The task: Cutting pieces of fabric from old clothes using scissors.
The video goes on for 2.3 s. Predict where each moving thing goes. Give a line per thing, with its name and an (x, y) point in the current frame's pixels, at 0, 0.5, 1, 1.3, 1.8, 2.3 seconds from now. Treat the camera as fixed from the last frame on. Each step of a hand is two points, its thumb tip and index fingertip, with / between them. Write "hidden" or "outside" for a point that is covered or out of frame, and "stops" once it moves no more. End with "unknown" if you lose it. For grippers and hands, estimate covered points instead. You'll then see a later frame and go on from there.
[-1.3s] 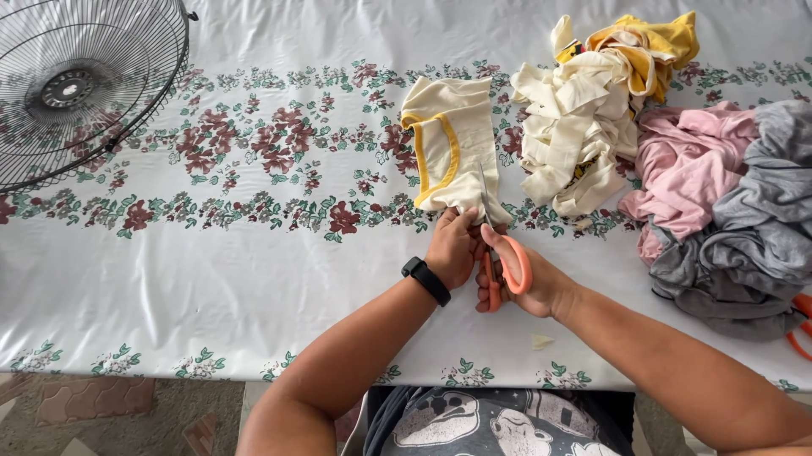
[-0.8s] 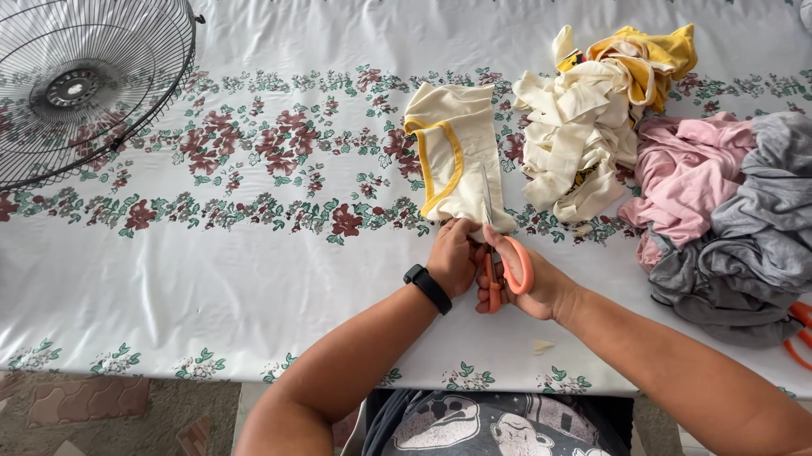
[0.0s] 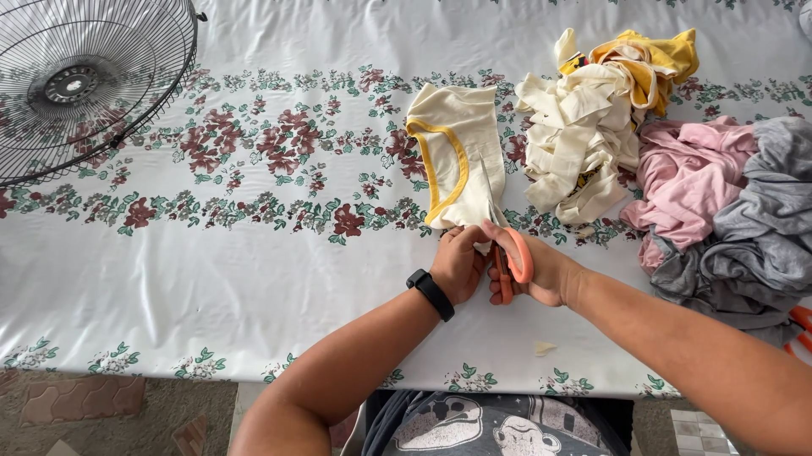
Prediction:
orange-handled scissors: (502, 241) (506, 243) (504, 225) (501, 216) (511, 223) (506, 221)
right hand: (483, 222)/(485, 251) (486, 223)/(496, 252) (483, 209)/(498, 235) (479, 195)/(493, 223) (488, 209)/(505, 236) (487, 206)/(504, 239)

